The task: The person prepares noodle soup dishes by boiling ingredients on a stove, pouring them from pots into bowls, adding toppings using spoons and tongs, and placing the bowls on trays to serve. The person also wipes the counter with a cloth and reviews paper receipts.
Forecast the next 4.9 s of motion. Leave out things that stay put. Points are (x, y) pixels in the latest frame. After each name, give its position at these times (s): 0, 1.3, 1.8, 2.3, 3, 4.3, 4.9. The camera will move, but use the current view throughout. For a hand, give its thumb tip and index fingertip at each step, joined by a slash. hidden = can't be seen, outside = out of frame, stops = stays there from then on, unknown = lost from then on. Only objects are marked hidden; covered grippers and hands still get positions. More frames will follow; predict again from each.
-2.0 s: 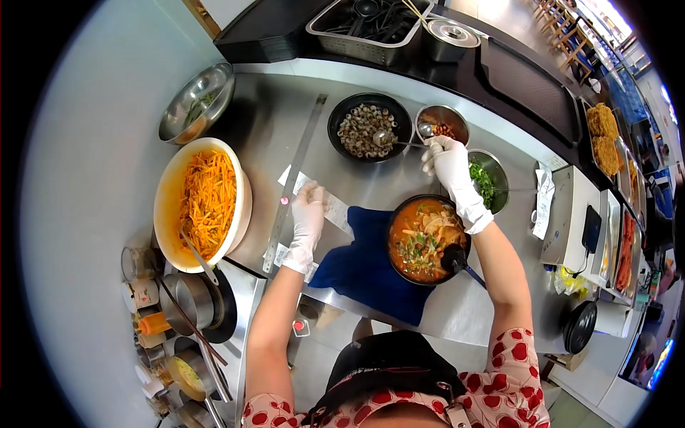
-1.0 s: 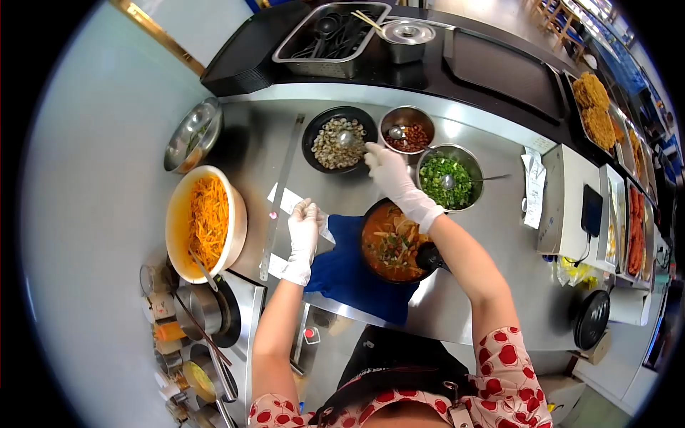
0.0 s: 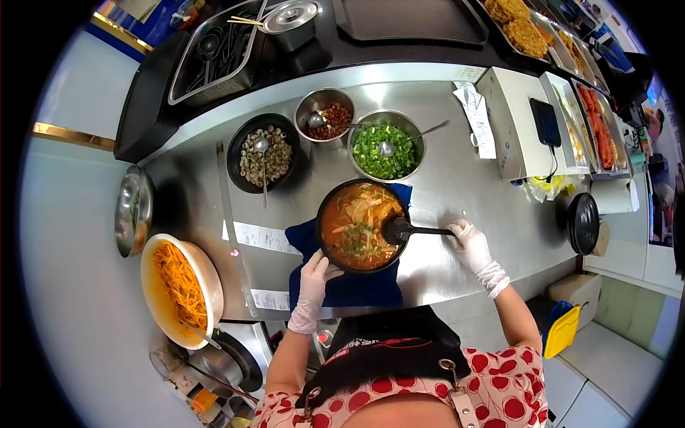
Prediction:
black plastic soup ladle: (413, 230) (393, 240) (402, 234) (404, 232) (437, 258) (436, 257) (406, 227)
metal tongs: hidden (569, 126) (582, 75) (572, 68) (575, 73) (557, 45) (567, 42)
round golden fried patty: (506, 7) (506, 7) (506, 7) (506, 7) (506, 7) (517, 7) (531, 9)
left hand: (325, 257)/(332, 247) (415, 254)/(426, 253) (426, 246)/(435, 245) (427, 245)/(436, 245) (430, 242)/(437, 242) (423, 243)/(432, 243) (422, 244)/(435, 242)
right hand: (449, 238)/(449, 229) (580, 153)/(591, 147) (591, 103)/(588, 104) (580, 88)/(576, 93) (585, 90)/(582, 95) (570, 74)/(572, 76) (583, 79)/(588, 77)

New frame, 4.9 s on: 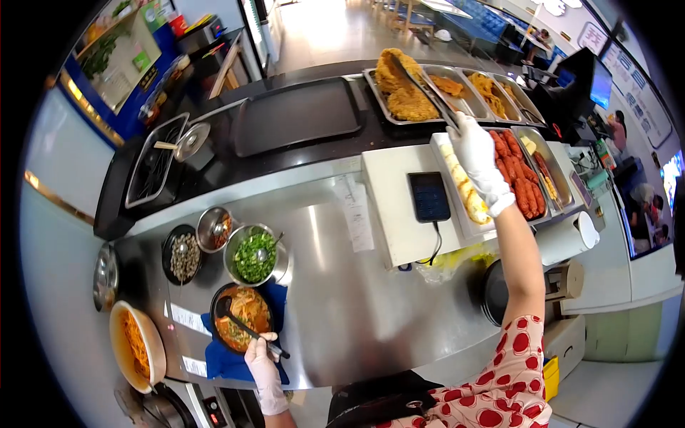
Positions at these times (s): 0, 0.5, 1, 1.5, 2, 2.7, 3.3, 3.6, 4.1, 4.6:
black bowl of noodle soup: (241, 317) (241, 317) (241, 317) (241, 317) (241, 317) (241, 317) (241, 317) (240, 318) (226, 324) (198, 286)
black plastic soup ladle: (241, 323) (238, 329) (218, 342) (225, 331) (219, 333) (246, 317) (244, 332) (265, 111) stops
metal tongs: (425, 91) (310, 223) (249, 339) (266, 331) (390, 265) (475, 202) stops
round golden fried patty: (398, 67) (261, 195) (227, 320) (241, 318) stops
left hand: (259, 337)/(271, 336) (241, 355)/(251, 355) (218, 370)/(225, 370) (218, 367)/(226, 369) (231, 359)/(242, 362) (249, 339)/(258, 335) (233, 350)/(249, 361) (196, 327)/(214, 320) (177, 323)/(202, 316) (142, 272)/(174, 270)
right hand: (450, 128)/(458, 121) (358, 276)/(355, 250) (286, 371)/(283, 352) (305, 363)/(299, 341) (405, 322)/(420, 298) (354, 303)/(352, 291) (293, 323)/(295, 314) (268, 299)/(266, 297) (256, 305)/(254, 304) (230, 261)/(230, 267)

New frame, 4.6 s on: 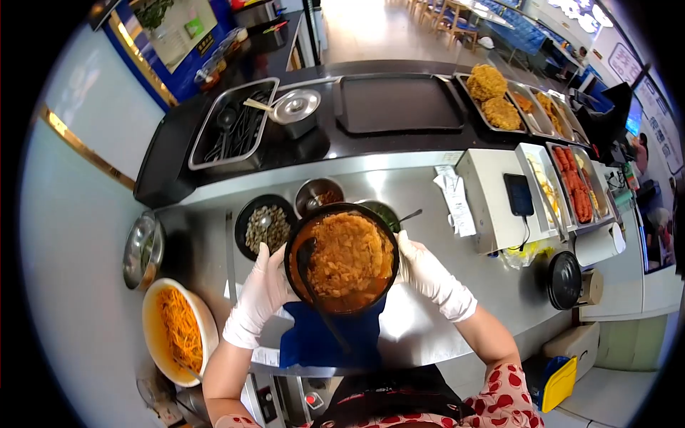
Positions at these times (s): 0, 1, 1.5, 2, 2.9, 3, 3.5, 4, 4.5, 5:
black bowl of noodle soup: (341, 259) (406, 104) (404, 96) stops
steel pot of chopped scallions: (380, 216) (380, 216) (380, 216) (380, 216) (380, 216) (380, 216) (380, 216) (380, 216) (380, 216) (368, 228)
left hand: (263, 240)/(302, 241) (371, 67)/(385, 89) (367, 66)/(378, 84) (359, 86)/(361, 98) unknown
right hand: (401, 231)/(378, 239) (446, 91)/(425, 101) (444, 85)/(425, 94) (459, 113)/(452, 121) unknown

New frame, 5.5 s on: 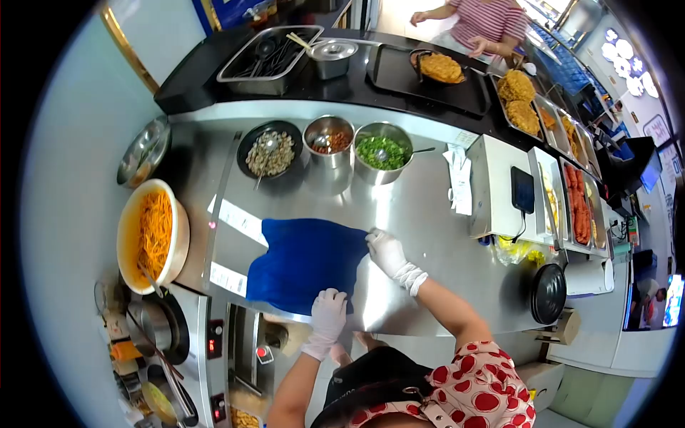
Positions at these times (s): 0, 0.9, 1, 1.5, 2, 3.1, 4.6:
blue cloth: (307, 262) (353, 266) (353, 264) (294, 295) stops
long dark wooden chopsticks: (155, 348) (155, 348) (155, 348) (155, 348) (146, 409) outside (137, 366)
left hand: (348, 301)/(345, 292) (362, 340)/(357, 327) (336, 358)/(329, 347) outside outside outside (256, 405)/(256, 403)
right hand: (372, 243)/(371, 242) (371, 259)/(369, 235) (352, 259)/(347, 235) (168, 353)/(146, 355) (141, 407)/(136, 405) outside/(153, 426) (129, 387)/(126, 378)

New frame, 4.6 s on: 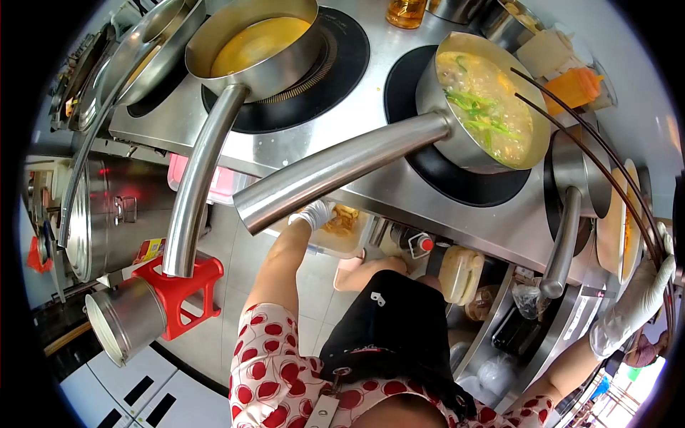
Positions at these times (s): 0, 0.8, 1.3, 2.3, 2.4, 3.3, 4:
long dark wooden chopsticks: (615, 171) (608, 156) (603, 149) (675, 195) hidden (662, 228) hidden
handful of fried tofu skin: hidden hidden hidden (421, 229) (485, 158) (493, 89) (493, 89)
orange squeeze bottle: (570, 90) (570, 90) (570, 90) (570, 90) (570, 90) (570, 90) (602, 89)
left hand: (333, 214)/(331, 210) (321, 209)/(318, 204) (291, 197)/(289, 194) (463, 224)/(452, 193) (540, 145)/(516, 120) (641, 275)/(653, 257) unknown
right hand: (670, 261)/(665, 233) (674, 254)/(669, 225) (672, 237)/(664, 210) unknown

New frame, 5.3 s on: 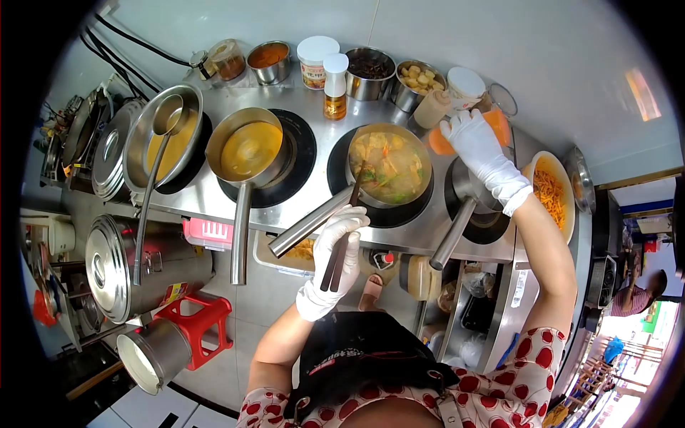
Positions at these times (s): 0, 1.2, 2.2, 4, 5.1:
long dark wooden chopsticks: (344, 232) (347, 231) (368, 233) (472, 208) (471, 192)
orange squeeze bottle: (469, 134) (445, 132) (457, 142) (447, 133) (447, 133)
left hand: (358, 234)/(359, 223) (362, 235)/(361, 226) (385, 235)/(383, 227) (468, 260)/(473, 228) (345, 262)/(344, 262)
right hand: (458, 135)/(454, 128) (437, 134)/(433, 128) (450, 145)/(446, 139) (472, 212)/(467, 204) (459, 192)/(458, 186)

